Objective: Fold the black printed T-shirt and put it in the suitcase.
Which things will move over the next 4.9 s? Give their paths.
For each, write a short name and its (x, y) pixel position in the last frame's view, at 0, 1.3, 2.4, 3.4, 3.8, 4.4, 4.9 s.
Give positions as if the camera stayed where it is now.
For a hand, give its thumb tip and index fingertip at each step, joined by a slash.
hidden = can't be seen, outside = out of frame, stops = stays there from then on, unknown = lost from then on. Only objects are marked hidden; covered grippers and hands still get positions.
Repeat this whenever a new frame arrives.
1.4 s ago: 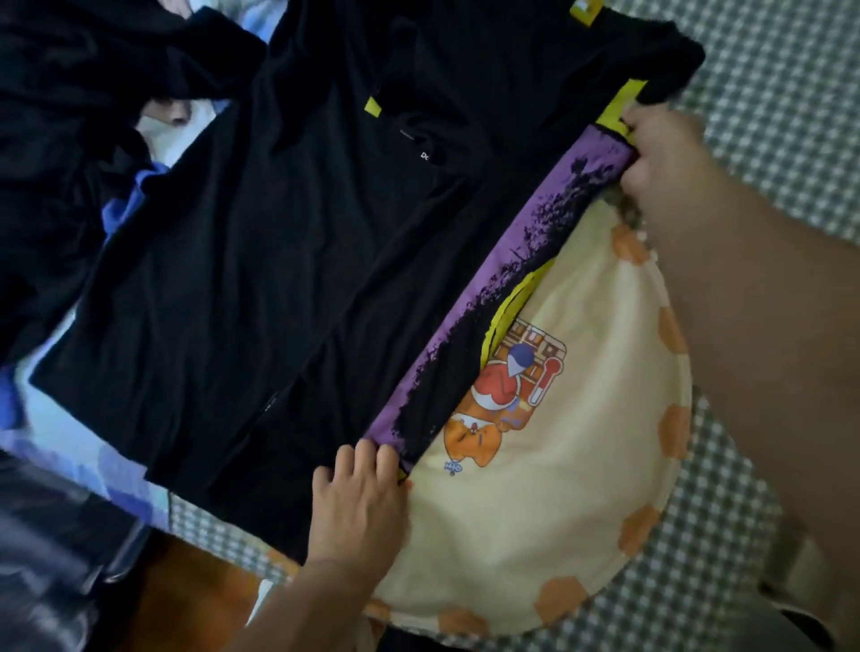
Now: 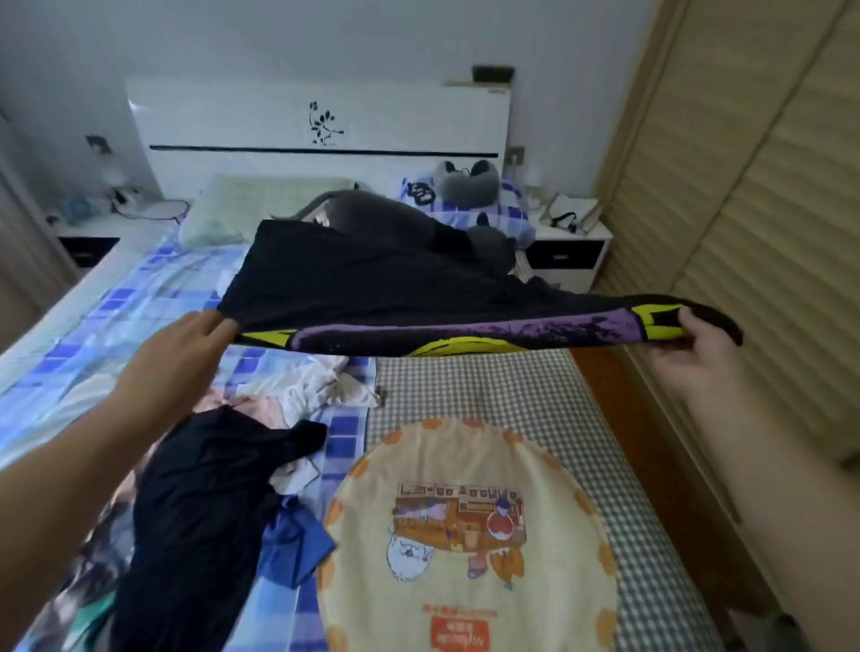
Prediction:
black printed T-shirt: (417, 296) (449, 580) (434, 557) (456, 550) (463, 555) (534, 486) (503, 537)
left hand: (191, 362)/(223, 334) outside (482, 558)/(473, 552) (496, 624)/(498, 589) (524, 585)/(524, 564) (625, 510)/(630, 503) (572, 582)/(558, 569)
right hand: (671, 302)/(668, 305) (652, 615)/(683, 624) (557, 511)/(559, 507) (662, 613)/(656, 591) (666, 609)/(670, 635) outside (664, 608)/(671, 600)

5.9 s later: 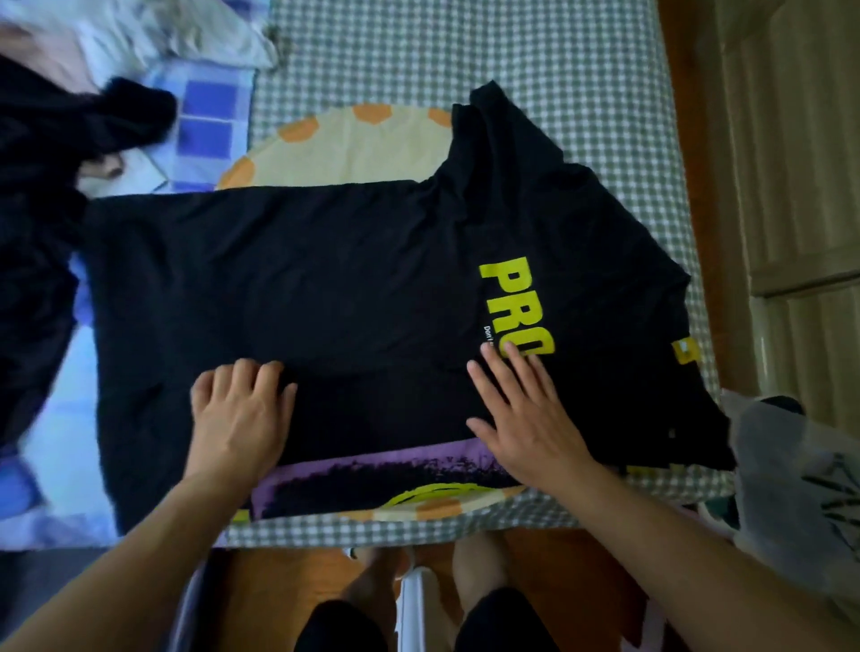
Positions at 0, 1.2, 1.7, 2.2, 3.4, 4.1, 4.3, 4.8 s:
black printed T-shirt: (390, 336) (381, 342) (446, 289) (400, 291) (375, 433) (400, 429) (407, 420) (374, 426)
left hand: (286, 388)/(267, 377) (328, 306)/(321, 265) (443, 138)/(436, 148) (214, 246)/(216, 215) (29, 524)/(67, 482) (122, 508)/(135, 484) (126, 548)/(152, 512) (468, 561)/(490, 491)
right hand: (473, 418)/(477, 361) (526, 200)/(533, 175) (512, 110)/(508, 115) (485, 141)/(463, 90) (629, 463)/(636, 464) (675, 501)/(676, 496) (658, 497)/(651, 479) (629, 544)/(635, 530)

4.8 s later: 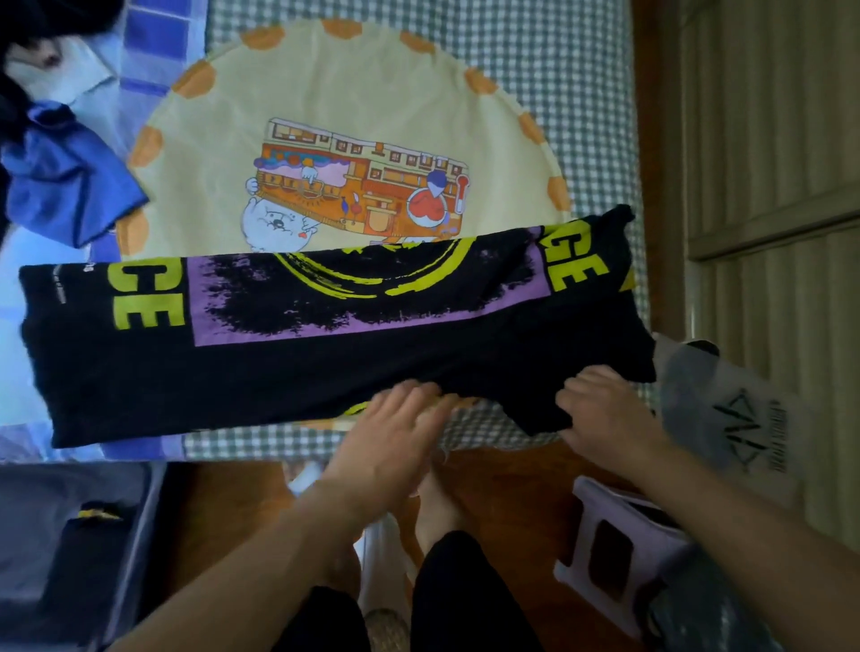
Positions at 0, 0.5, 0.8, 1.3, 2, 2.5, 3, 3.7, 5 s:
black printed T-shirt: (343, 336) (388, 331) (405, 328) (399, 331) (379, 332) (366, 332) (359, 333) (336, 332) (401, 318)
left hand: (429, 454)/(451, 391) (494, 446)/(529, 405) (504, 441)/(543, 414) (500, 448)/(526, 433) (484, 345)/(499, 343) (446, 367)/(436, 394) (472, 323)/(443, 295) (406, 312)/(387, 308) (494, 298)/(501, 270)
right hand: (570, 442)/(576, 426) (608, 268)/(616, 271) (643, 275)/(654, 282) (635, 301)/(622, 306) (577, 387)/(554, 339) (590, 322)/(586, 333) (525, 266)/(535, 253) (527, 258)/(536, 263) (601, 277)/(599, 250)

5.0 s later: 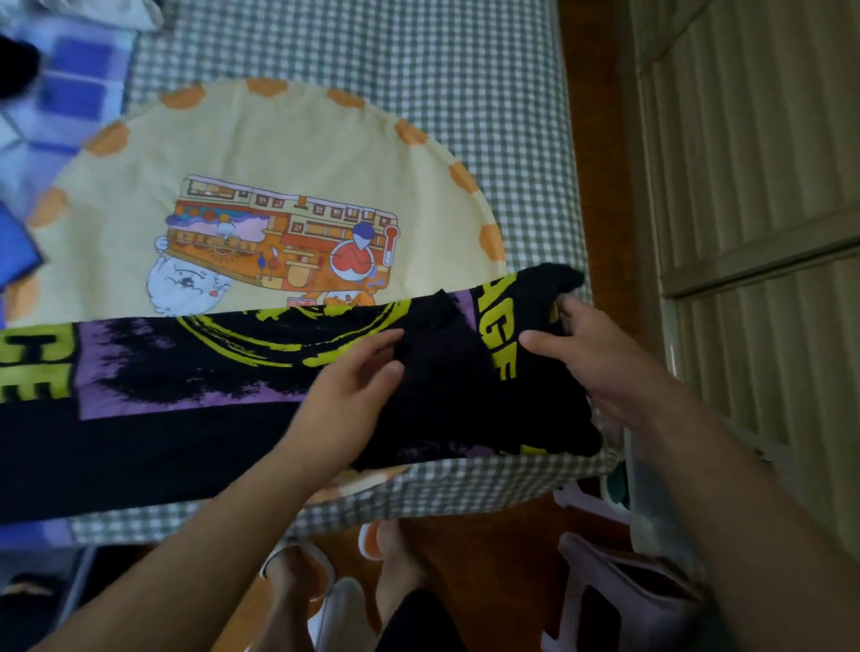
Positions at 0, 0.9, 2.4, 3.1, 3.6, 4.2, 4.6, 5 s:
black printed T-shirt: (289, 390) (189, 407) (187, 405) (172, 406) (201, 394) (188, 408) (212, 405) (299, 392)
left hand: (396, 363)/(407, 331) (62, 442)/(20, 404) (346, 462)/(342, 482) (350, 480)/(357, 450) (222, 431)/(208, 379) outside outside (288, 402)/(244, 342)
right hand: (517, 336)/(515, 306) (298, 377)/(311, 319) (415, 462)/(436, 434) (389, 419)/(409, 416) (324, 372)/(331, 319) (300, 395)/(321, 341) (301, 395)/(316, 344) (383, 383)/(401, 334)

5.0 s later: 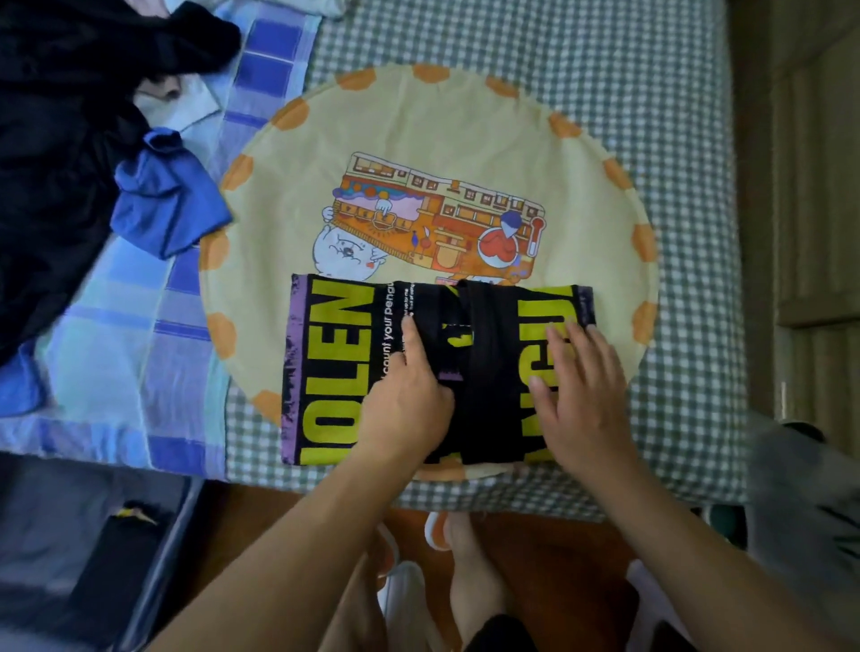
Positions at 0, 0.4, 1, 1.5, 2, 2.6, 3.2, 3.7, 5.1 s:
black printed T-shirt: (450, 370) (438, 367) (369, 366) (366, 369) (371, 368) (351, 369) (378, 355) (387, 353) (73, 632)
left hand: (439, 377)/(404, 314) (391, 337)/(376, 292) (331, 335)/(359, 324) (298, 347)/(283, 335) (338, 321)/(327, 285) (269, 394)/(261, 397) (297, 360)/(274, 359) (317, 356)/(292, 316) outside
right hand: (536, 372)/(555, 326) (563, 356)/(606, 332) (375, 341)/(395, 324) (406, 319)/(428, 276) (374, 327)/(391, 282) (375, 276)/(395, 281) (389, 267)/(393, 256) (420, 259)/(426, 245) (114, 578)/(67, 599)

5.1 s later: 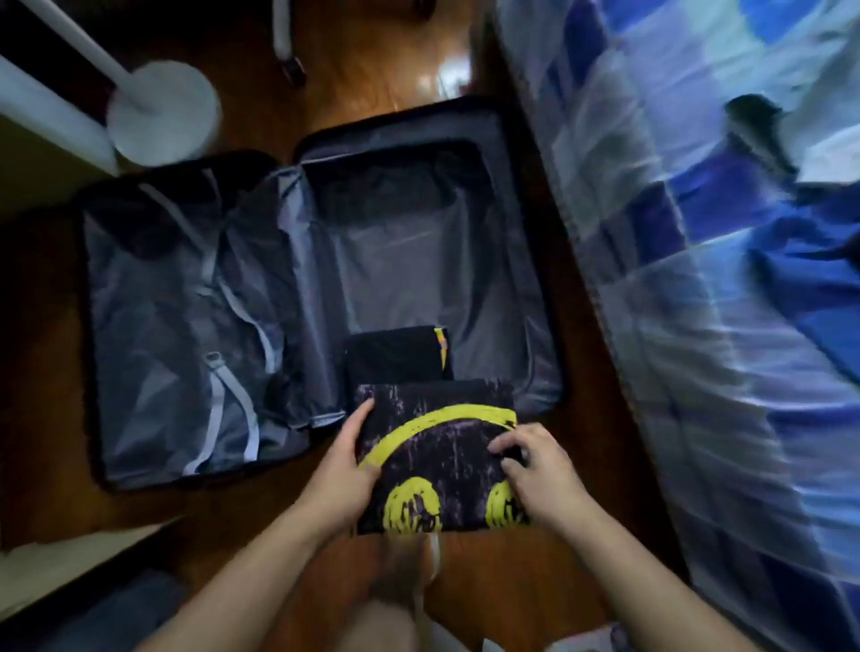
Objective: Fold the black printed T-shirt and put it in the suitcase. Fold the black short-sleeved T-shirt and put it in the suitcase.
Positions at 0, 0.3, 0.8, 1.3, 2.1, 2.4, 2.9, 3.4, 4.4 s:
black printed T-shirt: (437, 457) (396, 353) (395, 376) (392, 371) (457, 412) (457, 412) (457, 412) hidden hidden
left hand: (380, 462)/(379, 399) (348, 372)/(348, 319) (352, 398)/(351, 346) (353, 394)/(351, 365) unknown
right hand: (506, 469)/(490, 453) (447, 374)/(428, 355) (449, 401)/(431, 383) (448, 401)/(444, 377) unknown

